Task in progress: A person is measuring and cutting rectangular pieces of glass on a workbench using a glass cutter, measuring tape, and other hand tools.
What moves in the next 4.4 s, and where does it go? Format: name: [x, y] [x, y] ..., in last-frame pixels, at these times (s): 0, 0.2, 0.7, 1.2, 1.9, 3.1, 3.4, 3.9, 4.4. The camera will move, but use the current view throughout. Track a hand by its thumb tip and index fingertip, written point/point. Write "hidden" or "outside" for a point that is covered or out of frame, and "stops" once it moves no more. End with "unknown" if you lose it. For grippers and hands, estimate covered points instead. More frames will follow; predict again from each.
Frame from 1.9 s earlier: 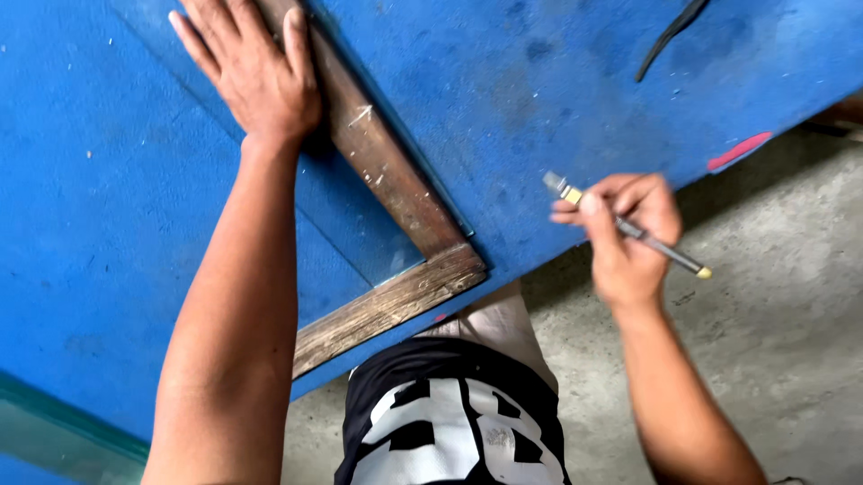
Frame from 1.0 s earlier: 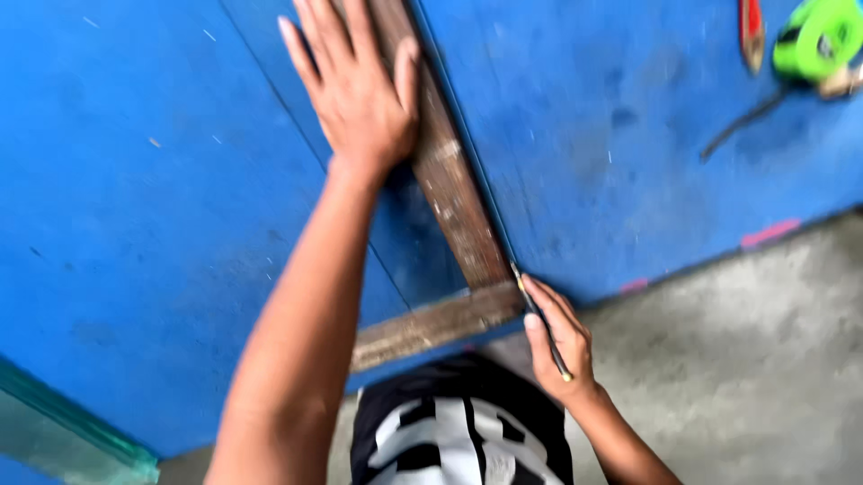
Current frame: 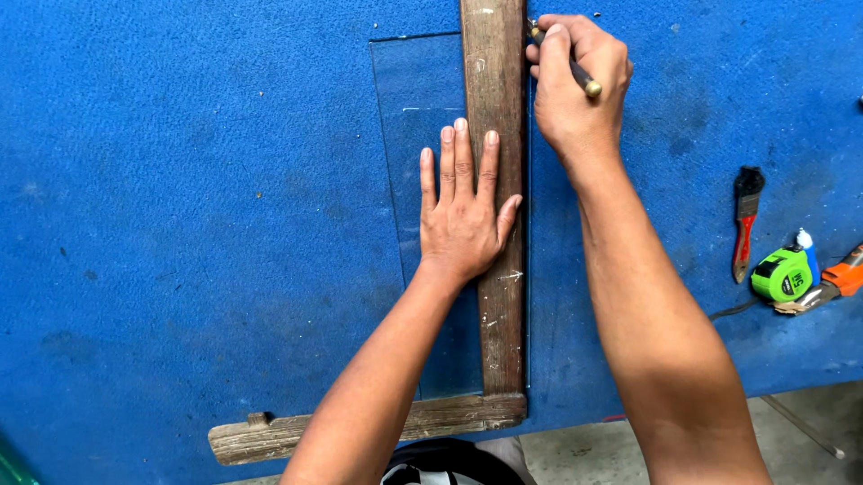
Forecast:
wooden L-shaped square: [502, 256] [502, 256] [502, 256] [502, 256] [502, 256] hidden [294, 176] [269, 207] [313, 371]
pen-style glass cutter: [566, 61] [566, 63] [568, 62] [561, 243] [555, 420] [739, 322] stops
rectangular clear glass pane: [452, 216] [452, 216] [452, 216] [452, 216] [452, 216] [452, 216] [452, 216] [452, 216] [485, 320]
small tan padding scrap: [787, 307] [787, 307] [787, 307] [787, 307] [787, 307] hidden [812, 289] outside [862, 248]
left hand: [522, 196]/[493, 135] [521, 195]/[493, 134] [522, 195]/[494, 134] [522, 194]/[496, 137] [522, 197]/[491, 163] unknown

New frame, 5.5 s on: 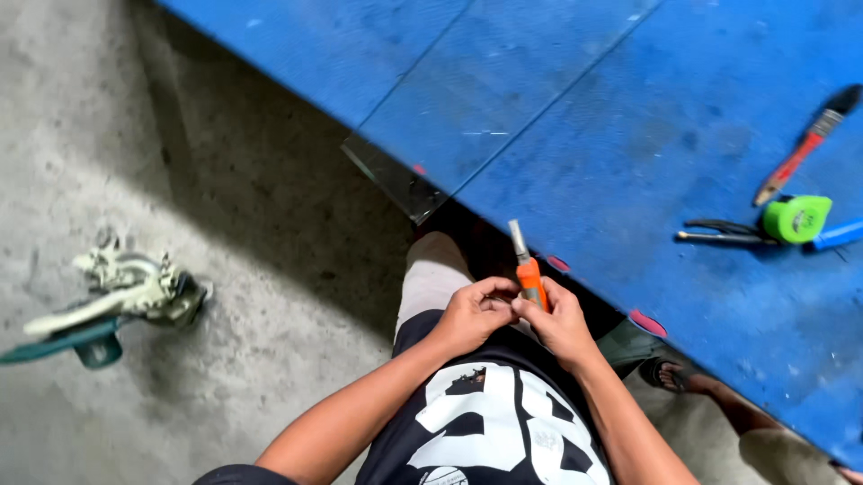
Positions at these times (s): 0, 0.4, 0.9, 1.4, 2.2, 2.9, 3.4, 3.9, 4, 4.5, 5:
rectangular clear glass pane: [506, 81] [506, 81] [506, 81] [506, 81] [506, 81] [506, 81] [480, 100] [507, 82] [512, 78] stops
orange-handled pliers: [529, 273] [504, 236] [515, 235] [485, 263] [468, 252] [461, 249] [460, 250] [454, 251] stops
small tan padding scrap: [512, 299] [450, 251] [425, 221] [423, 218] [423, 212] [423, 212] [425, 213] [433, 214] stops
left hand: [520, 310]/[521, 287] [451, 251]/[448, 242] [430, 219]/[408, 208] [425, 216]/[411, 201] [429, 210]/[409, 199] [427, 210]/[413, 198] [376, 159]/[404, 179] [384, 146]/[408, 179] [385, 145]/[410, 179] [385, 147]/[410, 181] [379, 147]/[401, 181]
right hand: [515, 299]/[520, 294] [488, 267]/[489, 262] [505, 269]/[509, 267] [488, 294]/[492, 273] [477, 287]/[471, 249] [463, 276]/[460, 238] [460, 273]/[460, 252] [456, 277]/[459, 255] stops

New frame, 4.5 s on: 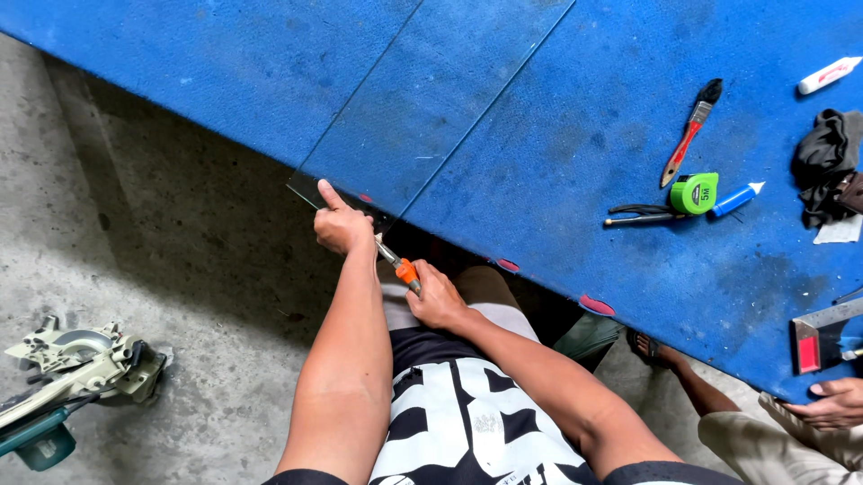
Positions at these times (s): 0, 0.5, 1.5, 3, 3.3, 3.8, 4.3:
rectangular clear glass pane: [429, 101] [425, 99] [412, 108] [405, 178] [405, 169] stops
orange-handled pliers: [405, 269] [402, 271] [688, 327] [516, 341] [497, 316] [505, 297] [497, 297]
small tan padding scrap: [378, 238] [373, 240] [704, 276] [491, 324] [478, 293] [489, 274] [492, 285]
right hand: [410, 292]/[409, 273] [407, 295]/[405, 274] [665, 341]/[676, 345] [501, 327]/[515, 334] [486, 300]/[496, 310] [495, 280]/[503, 290] [491, 278]/[497, 288]

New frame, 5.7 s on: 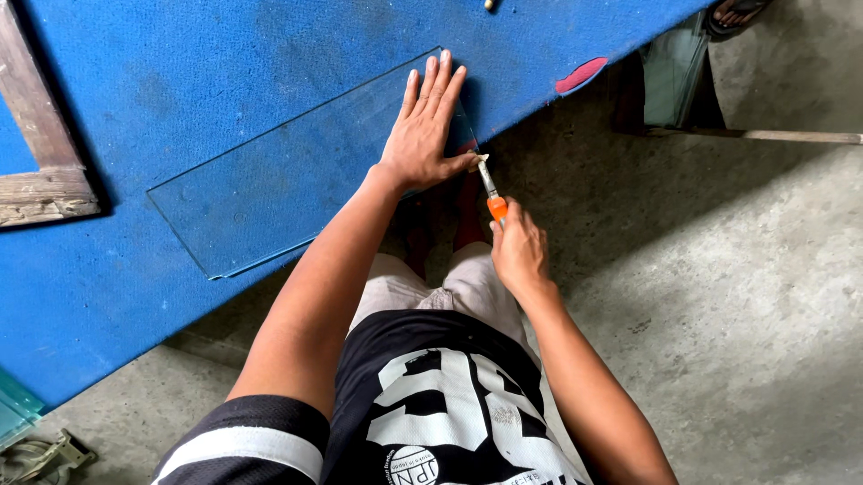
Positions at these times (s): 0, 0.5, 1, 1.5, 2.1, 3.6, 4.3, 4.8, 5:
orange-handled pliers: [496, 205] [475, 256] [510, 267] [492, 214] [489, 209] [492, 211] [505, 210] [732, 79] outside
small tan padding scrap: [479, 160] [476, 163] [475, 161] [476, 161] [477, 161] [485, 163] [490, 164] outside outside
thin glass strip: hidden hidden hidden hidden hidden hidden [364, 241] [552, 10] outside
left hand: [481, 159]/[461, 69] [480, 163]/[461, 72] [478, 162]/[460, 71] [484, 164]/[460, 72] [480, 160]/[461, 73] [481, 162]/[454, 72] [473, 157]/[447, 66] [202, 107]/[165, 90] [288, 121]/[232, 131]
right hand: [493, 225]/[506, 200] [475, 274]/[470, 254] [505, 290]/[500, 281] [493, 242]/[494, 217] [484, 221]/[493, 211] [477, 214]/[487, 216] [492, 218]/[503, 220] [713, 70]/[701, 87] outside

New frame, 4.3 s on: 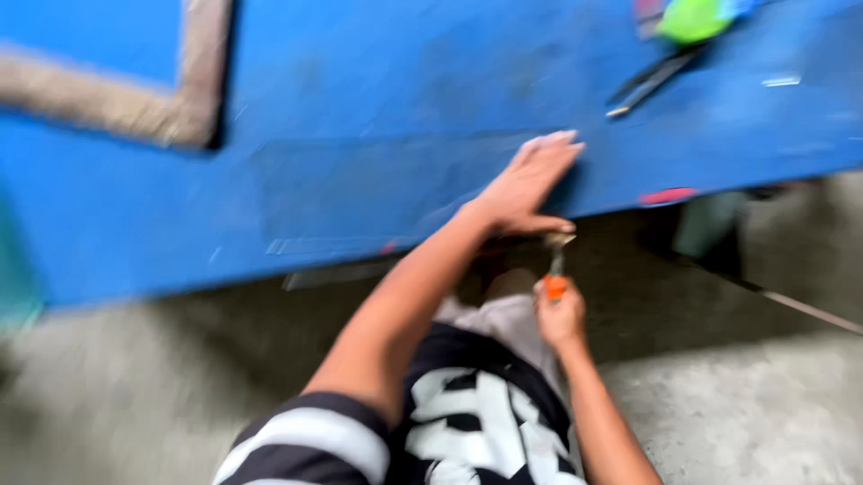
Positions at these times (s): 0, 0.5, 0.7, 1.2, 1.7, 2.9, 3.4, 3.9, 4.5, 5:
wooden L-shaped square: [196, 94] [196, 94] [196, 94] [196, 94] [196, 94] [196, 94] [196, 94] [196, 94] [191, 23] outside
rectangular clear glass pane: [411, 193] [411, 193] [411, 193] [411, 193] [411, 193] [416, 202] [348, 228] outside outside outside
orange-handled pliers: [556, 283] [789, 252] [840, 182] [814, 168] [774, 218] [687, 111] stops
small tan padding scrap: [561, 238] [862, 197] outside outside [785, 167] [734, 51] stops
thin glass strip: [418, 261] [644, 145] [814, 76] outside [813, 8] outside stops
left hand: [571, 229]/[579, 149] [377, 103]/[345, 76] [421, 138]/[368, 127] [408, 105]/[351, 108] [380, 130]/[330, 109] [283, 272]/[290, 274] [260, 305]/[277, 278] outside outside outside
right hand: [541, 286]/[549, 291] [783, 236]/[768, 245] [837, 164]/[826, 167] [813, 152]/[798, 160] [758, 240]/[798, 230] [633, 82]/[668, 57] [677, 83]/[663, 48] [201, 109]/[192, 60] [196, 143]/[177, 89] [191, 150]/[171, 91]

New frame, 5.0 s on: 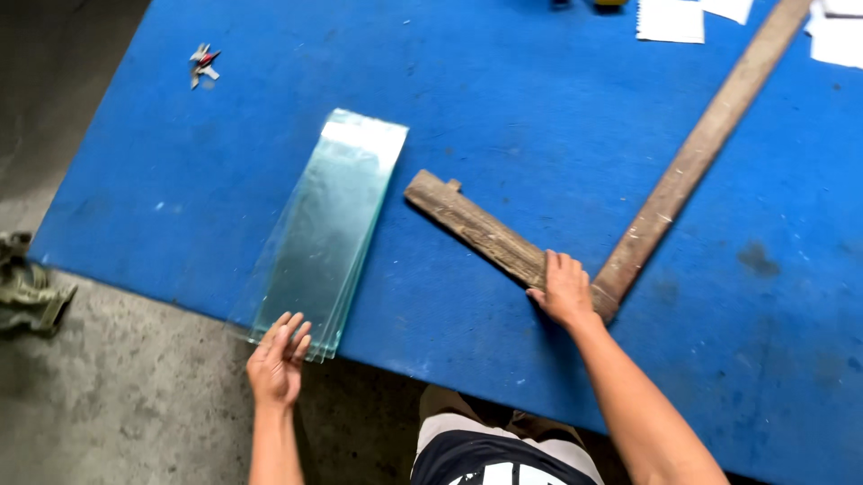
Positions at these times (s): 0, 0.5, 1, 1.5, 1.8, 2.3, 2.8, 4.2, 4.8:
wooden L-shaped square: [661, 209] [631, 53] [631, 53] [631, 53] [631, 53] [631, 53] [631, 53] [631, 53] [621, 265]
rectangular clear glass pane: [321, 232] [416, 174] stops
rectangular clear glass pane: outside outside outside outside outside outside outside outside [715, 410]
left hand: [286, 330]/[288, 316] [489, 301]/[479, 290] outside outside outside outside outside unknown
right hand: [529, 293]/[549, 253] [673, 351]/[672, 338] outside outside outside outside outside outside [776, 458]/[781, 438]

